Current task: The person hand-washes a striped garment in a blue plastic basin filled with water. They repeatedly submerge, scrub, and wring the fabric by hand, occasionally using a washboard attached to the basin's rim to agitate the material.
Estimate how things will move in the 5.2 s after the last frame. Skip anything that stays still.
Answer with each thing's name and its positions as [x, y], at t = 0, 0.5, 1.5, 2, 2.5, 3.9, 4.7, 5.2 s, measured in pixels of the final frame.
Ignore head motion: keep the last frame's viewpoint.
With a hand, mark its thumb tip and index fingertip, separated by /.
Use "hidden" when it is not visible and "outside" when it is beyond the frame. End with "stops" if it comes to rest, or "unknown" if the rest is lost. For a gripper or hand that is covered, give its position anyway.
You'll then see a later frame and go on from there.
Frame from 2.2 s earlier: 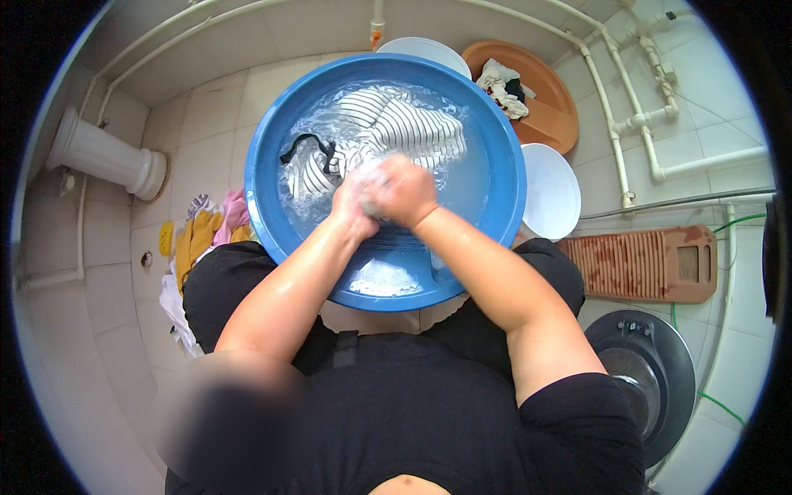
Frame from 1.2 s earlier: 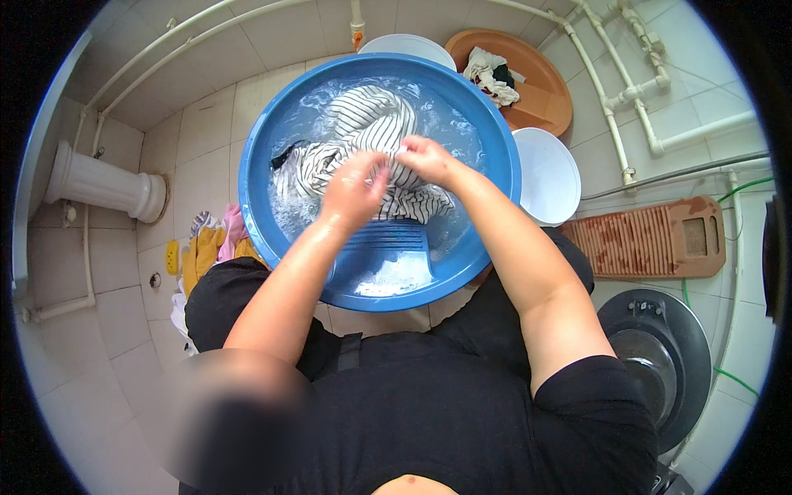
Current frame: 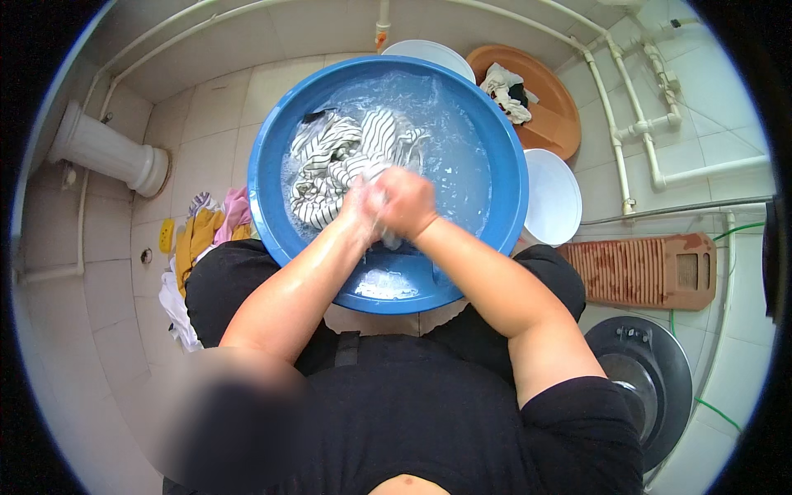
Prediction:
black-and-white striped garment: [350, 165] [358, 160] [352, 160] [373, 159] [383, 186] [386, 156] [373, 162] [396, 162]
left hand: [363, 171]/[389, 172] [356, 153]/[377, 147] [373, 161]/[391, 169] [340, 131]/[344, 147] [353, 186]/[349, 165] [368, 202]/[358, 174] [353, 142]/[353, 145] [314, 166]/[316, 163]
right hand: [366, 200]/[378, 197] [417, 154]/[428, 151] [396, 163]/[405, 172] [462, 116]/[454, 125] [428, 166]/[429, 164] [434, 178]/[441, 176] [407, 189]/[407, 177] [436, 134]/[436, 128]

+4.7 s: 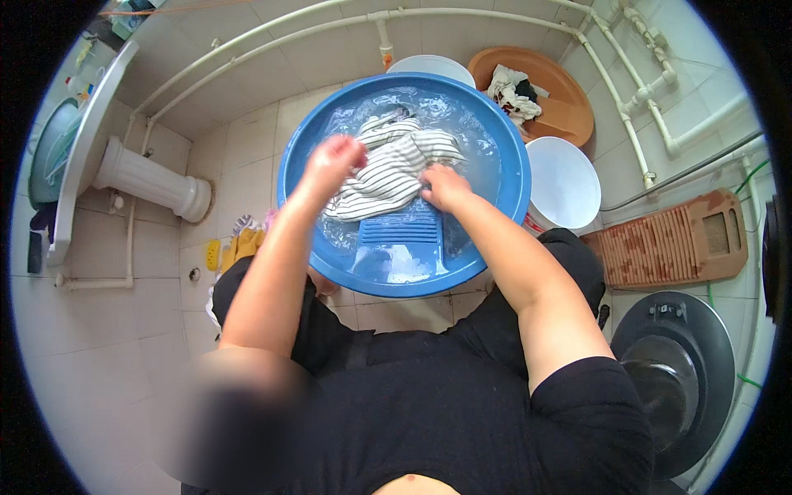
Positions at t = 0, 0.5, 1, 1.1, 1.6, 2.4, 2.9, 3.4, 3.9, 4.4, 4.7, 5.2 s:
black-and-white striped garment: [390, 170] [404, 164] [383, 118] [379, 113] [396, 187] [397, 173] [394, 185] [392, 204] [393, 202] [393, 181] [385, 189] [401, 186]
left hand: [359, 149]/[361, 153] [335, 177]/[337, 175] [261, 64]/[267, 59] [254, 64]/[260, 58] [351, 206]/[348, 212] [358, 160]/[353, 154] [329, 156]/[348, 141] [383, 165]/[402, 169] [378, 167]/[392, 173] [345, 138]/[365, 133] [338, 153]/[370, 153] [374, 172]/[393, 174]
right hand: [423, 191]/[423, 180] [427, 131]/[431, 128] [482, 94]/[480, 90] [484, 84]/[480, 80] [443, 197]/[439, 190] [461, 111]/[458, 117] [459, 173]/[451, 141] [382, 183]/[396, 187] [371, 184]/[384, 195] [416, 165]/[420, 161] [385, 172]/[388, 164] [367, 187]/[381, 191]

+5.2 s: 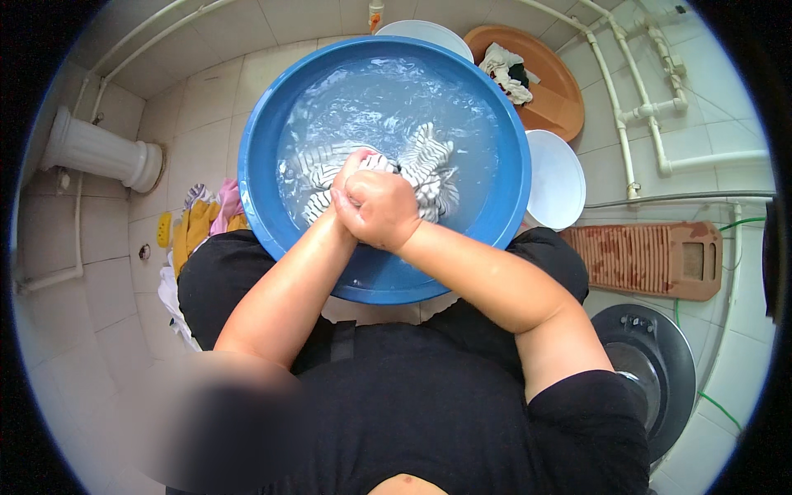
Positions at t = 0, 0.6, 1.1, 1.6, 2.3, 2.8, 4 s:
black-and-white striped garment: [390, 173] [390, 171] [381, 160] [381, 165] [384, 179] [357, 172] [392, 162]
left hand: [357, 153]/[380, 156] [359, 151]/[364, 145] [336, 131]/[353, 118] [358, 141]/[378, 153] [353, 141]/[366, 133] [363, 145]/[386, 145] [364, 150]/[361, 140]
right hand: [351, 173]/[366, 178] [427, 157]/[431, 166] [356, 194]/[357, 178] [348, 188]/[358, 186] [408, 142]/[422, 141] [371, 158]/[382, 154] [425, 140]/[437, 134]

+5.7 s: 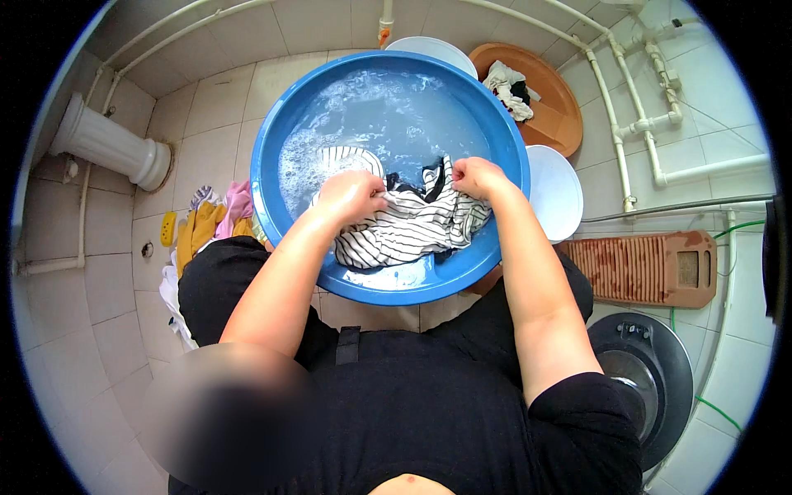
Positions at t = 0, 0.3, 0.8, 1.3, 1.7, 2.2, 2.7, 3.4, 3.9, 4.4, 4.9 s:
black-and-white striped garment: [398, 220] [399, 216] [404, 195] [386, 204] [386, 196] [400, 197] [388, 206] [389, 193] [386, 180] [399, 181] [388, 187]
left hand: [380, 199]/[379, 184] [383, 146]/[392, 147] [378, 144]/[370, 135] [351, 143]/[375, 146] [383, 156]/[396, 171] [410, 165]/[416, 171] [355, 147]/[368, 144] [363, 151]/[386, 161] [337, 130]/[358, 119] [355, 164]/[372, 156] [366, 145]/[393, 160]
right hand: [453, 184]/[452, 176] [444, 165]/[440, 145] [451, 128]/[458, 134] [386, 174]/[388, 152] [400, 144]/[410, 161] [443, 128]/[445, 140] [377, 162]/[382, 154] [375, 164]/[382, 172] [427, 172]/[439, 164] [332, 220]/[341, 201] [370, 175]/[379, 175]

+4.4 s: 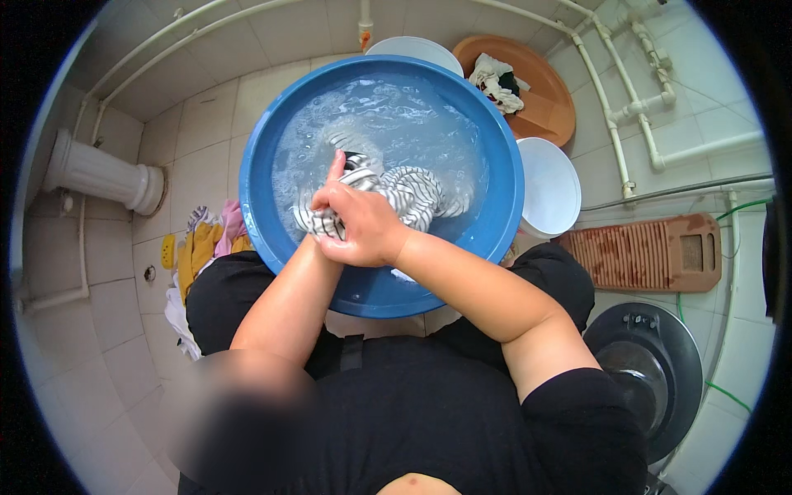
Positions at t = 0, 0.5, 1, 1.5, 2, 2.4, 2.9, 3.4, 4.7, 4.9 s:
black-and-white striped garment: [386, 192] [377, 198] [383, 199] [386, 191] [371, 200] [383, 208] [388, 197] [367, 204] [376, 202] [378, 186]
left hand: [341, 178]/[358, 168] [350, 157]/[380, 169] [361, 170]/[352, 163] [352, 159]/[373, 162] [363, 162]/[383, 174] [404, 207]/[392, 189] [354, 157]/[377, 161] [341, 149]/[370, 153] [354, 160]/[361, 161] [334, 155]/[362, 168]
right hand: [321, 239]/[328, 220] [357, 188]/[366, 187] [426, 180]/[443, 178] [332, 237]/[345, 227] [367, 179]/[379, 183] [376, 165]/[383, 164] [440, 150]/[446, 142] [380, 176]/[380, 152] [399, 160]/[399, 158] [335, 206]/[338, 204]

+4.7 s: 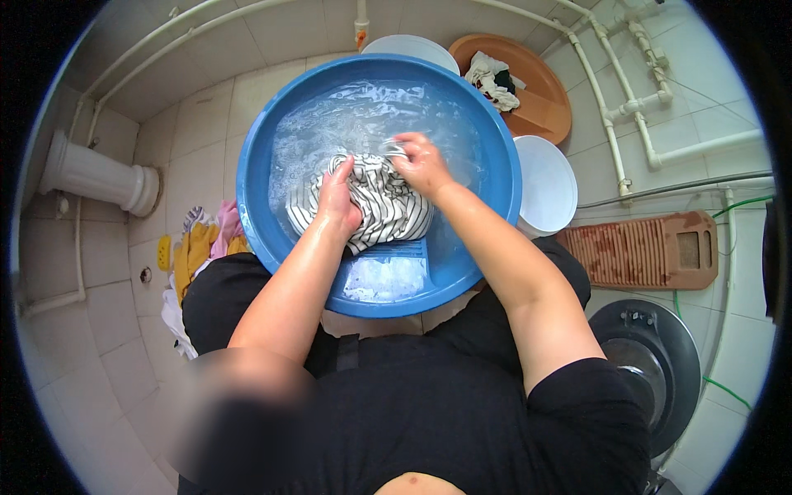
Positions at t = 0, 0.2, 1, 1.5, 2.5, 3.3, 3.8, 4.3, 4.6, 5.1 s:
black-and-white striped garment: [374, 200] [376, 185] [375, 197] [374, 204] [386, 191] [359, 189] [344, 188] [364, 201] [368, 199] [362, 202]
left hand: [351, 159]/[358, 160] [331, 154]/[359, 167] [350, 158]/[367, 156] [361, 164]/[380, 165] [371, 206]/[361, 178] [341, 152]/[349, 150] [343, 157]/[351, 171] [383, 193]/[368, 172] [354, 161]/[356, 153] [357, 160]/[372, 167]
right hand: [396, 159]/[396, 156] [333, 205]/[336, 203] [398, 172]/[404, 157] [379, 165]/[384, 173] [449, 107]/[445, 109] [328, 216]/[331, 202] [338, 200]/[347, 203] [412, 173]/[430, 163] [393, 149]/[390, 158] [361, 166]/[372, 170]

